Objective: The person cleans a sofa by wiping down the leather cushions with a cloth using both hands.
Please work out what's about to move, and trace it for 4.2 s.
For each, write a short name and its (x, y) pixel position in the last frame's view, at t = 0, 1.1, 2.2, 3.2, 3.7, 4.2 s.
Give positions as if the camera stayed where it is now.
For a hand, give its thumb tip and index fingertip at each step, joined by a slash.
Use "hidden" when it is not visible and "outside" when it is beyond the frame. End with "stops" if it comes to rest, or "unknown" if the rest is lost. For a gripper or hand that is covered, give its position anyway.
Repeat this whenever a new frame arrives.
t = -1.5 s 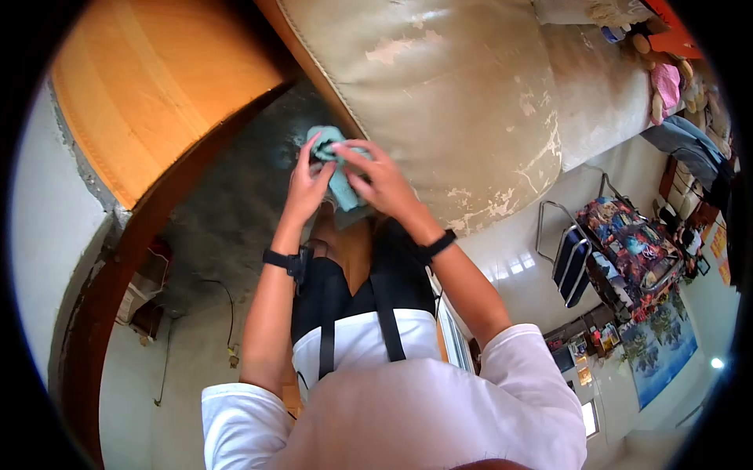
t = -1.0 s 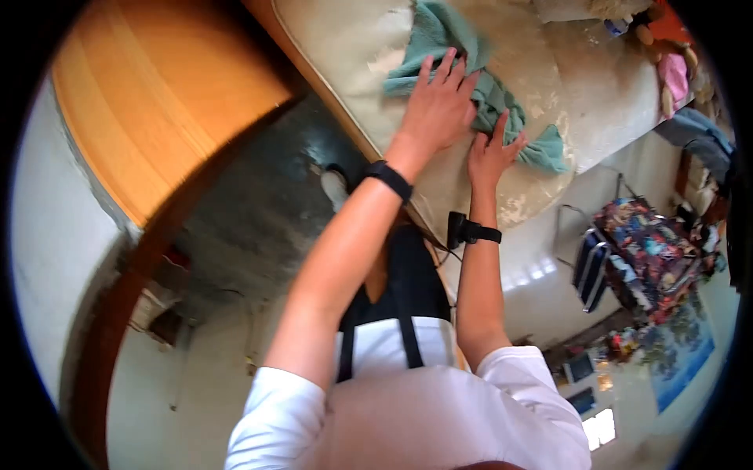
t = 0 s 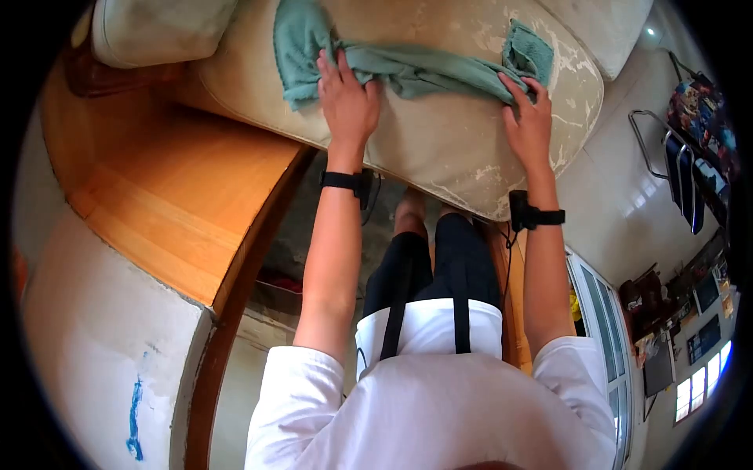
teal cleaning cloth: (406, 68) (393, 114) (435, 117) (516, 92) (410, 44) (600, 125)
left hand: (370, 82)/(339, 55) (402, 90)/(348, 67) (447, 100)/(414, 72) (500, 146)/(506, 116) (457, 95)/(443, 67) (598, 161)/(594, 154)
right hand: (505, 106)/(500, 80) (493, 158)/(500, 157) (488, 171)/(496, 156) (506, 138)/(495, 116) (424, 79)/(401, 60) (606, 135)/(607, 125)

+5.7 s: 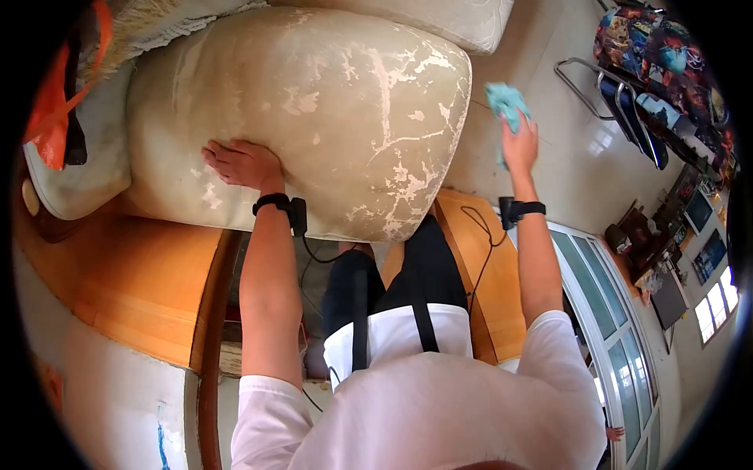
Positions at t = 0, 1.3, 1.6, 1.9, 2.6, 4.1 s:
teal cleaning cloth: (507, 108) (291, 76) (514, 97) (412, 72) (323, 101) (466, 86)
right hand: (498, 118)/(513, 109) (335, 101)/(324, 88) (518, 112)/(524, 101) (408, 106)/(404, 63) (307, 144)/(310, 108) (458, 100)/(459, 79)

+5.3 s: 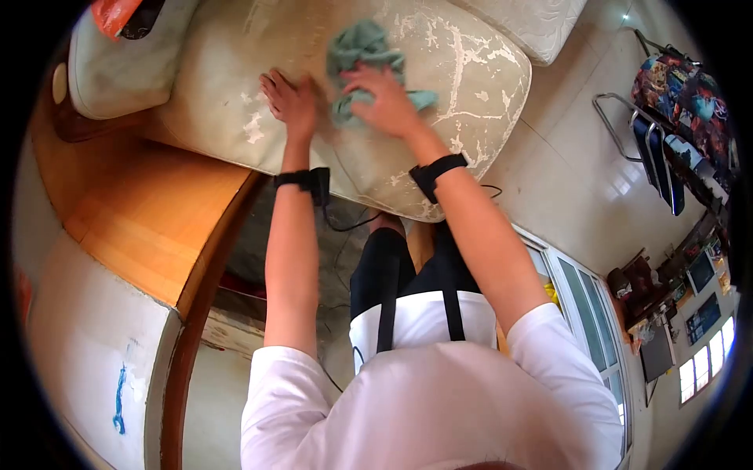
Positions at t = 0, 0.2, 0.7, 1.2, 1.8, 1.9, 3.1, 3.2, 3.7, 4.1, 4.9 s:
teal cleaning cloth: (369, 68) (327, 143) (424, 164) (331, 83) (321, 52) (403, 48) (515, 120) (536, 135) (487, 143) (449, 138) (486, 185)
left hand: (297, 78)/(272, 72) (316, 141)/(309, 111) (404, 183)/(423, 147) (316, 118)/(287, 80) (337, 81)/(303, 57) (401, 84)/(385, 45) (490, 166)/(503, 139) (502, 183)/(521, 160) (425, 145)/(448, 124) (481, 244)/(510, 206) (511, 223)/(520, 208)
right hand: (352, 106)/(345, 93) (321, 177)/(310, 166) (438, 196)/(415, 179) (442, 118)/(468, 95) (443, 118)/(467, 95) (443, 118)/(467, 96) (552, 159)/(534, 132) (569, 187)/(553, 153) (563, 214)/(564, 188) (532, 201)/(521, 184) (541, 249)/(530, 247)

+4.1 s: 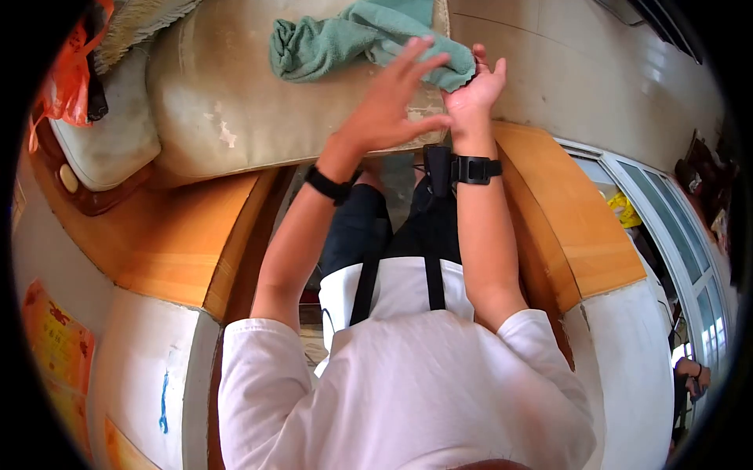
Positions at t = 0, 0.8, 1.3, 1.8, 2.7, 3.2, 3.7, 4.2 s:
teal cleaning cloth: (365, 41) (441, 66) (443, 68) (444, 71) (392, 59) (369, 49) (215, 72) (211, 30)
left hand: (446, 120)/(445, 55) (488, 90)/(486, 66) (510, 148)/(517, 139) (491, 156)/(489, 146) (311, 192)/(317, 191) (295, 195)/(294, 177) (236, 84)/(216, 71) (211, 33)/(206, 25)
right hand: (506, 60)/(472, 43) (560, 118)/(541, 117) (563, 119)/(542, 122) (559, 110)/(532, 123) (385, 96)/(409, 75) (378, 40)/(401, 30) (224, 73)/(236, 77) (226, 31)/(236, 40)

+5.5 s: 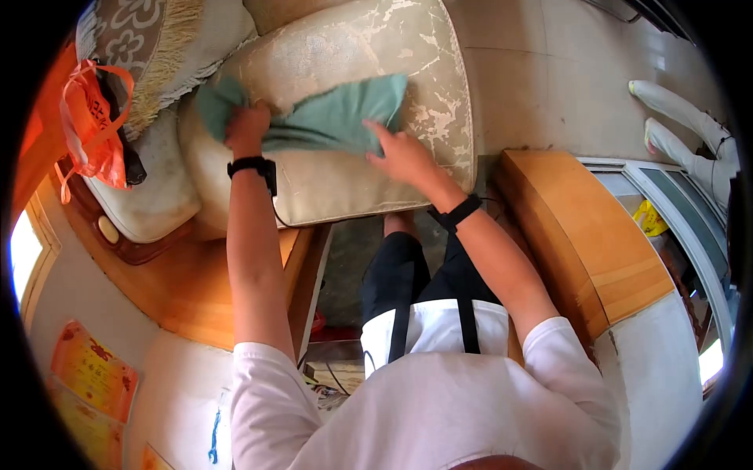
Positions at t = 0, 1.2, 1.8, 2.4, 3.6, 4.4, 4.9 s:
teal cleaning cloth: (312, 115) (342, 173) (332, 146) (421, 190) (413, 184) (399, 307) (317, 409)
left hand: (265, 100)/(240, 108) (368, 208)/(342, 171) (336, 160)/(319, 137) (418, 182)/(391, 158) (417, 210)/(417, 188) (386, 318)/(395, 298) (371, 404)/(354, 383)
right hand: (374, 155)/(374, 124) (399, 189)/(387, 176) (375, 165)/(379, 132) (508, 195)/(500, 192) (471, 176)/(491, 170) (396, 313)/(395, 288) (310, 423)/(313, 393)

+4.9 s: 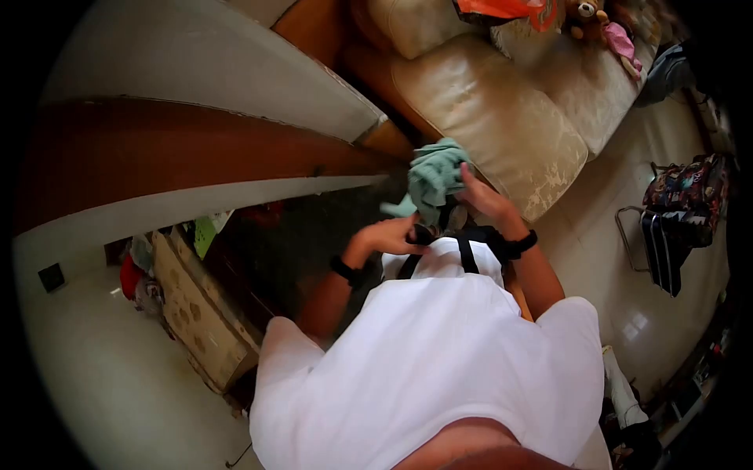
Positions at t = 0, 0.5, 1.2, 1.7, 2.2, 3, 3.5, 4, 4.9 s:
teal cleaning cloth: (437, 176) (399, 105) (381, 114) (394, 125) (400, 129) (479, 51) (413, 79) (452, 47) (409, 78)
left hand: (425, 244)/(421, 220) (415, 185)/(402, 151) (401, 151)/(399, 158) (394, 146)/(397, 149) (401, 135)/(405, 137) (442, 106)/(415, 97) (446, 128)/(425, 113) (447, 112)/(419, 102) (439, 110)/(420, 104)
right hand: (465, 162)/(437, 170) (404, 109)/(402, 121) (379, 106)/(384, 120) (392, 127)/(397, 136) (404, 139)/(401, 135) (474, 48)/(474, 38) (408, 87)/(398, 78) (447, 57)/(450, 52) (424, 83)/(419, 77)

